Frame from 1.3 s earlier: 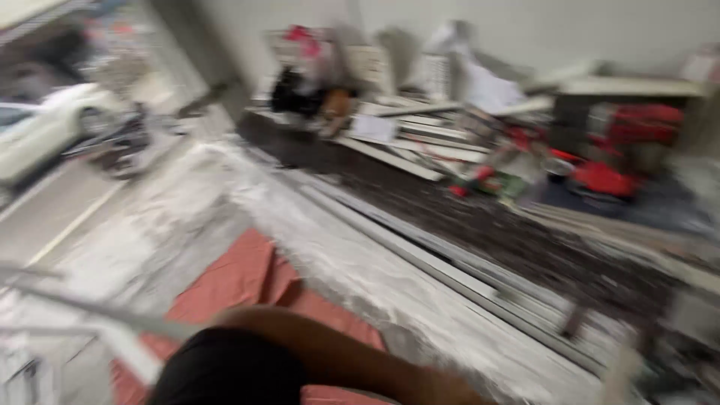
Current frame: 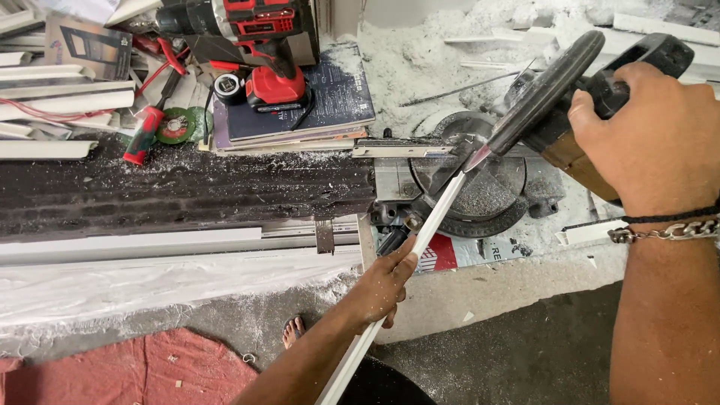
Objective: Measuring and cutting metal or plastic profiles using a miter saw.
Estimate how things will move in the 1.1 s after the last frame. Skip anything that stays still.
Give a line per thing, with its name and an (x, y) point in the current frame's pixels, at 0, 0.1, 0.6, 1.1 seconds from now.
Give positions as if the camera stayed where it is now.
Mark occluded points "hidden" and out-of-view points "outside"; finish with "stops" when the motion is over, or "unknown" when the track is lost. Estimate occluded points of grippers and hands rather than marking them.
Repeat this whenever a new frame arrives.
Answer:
long white plastic profile: (393, 286) (391, 289) (391, 297) (387, 300)

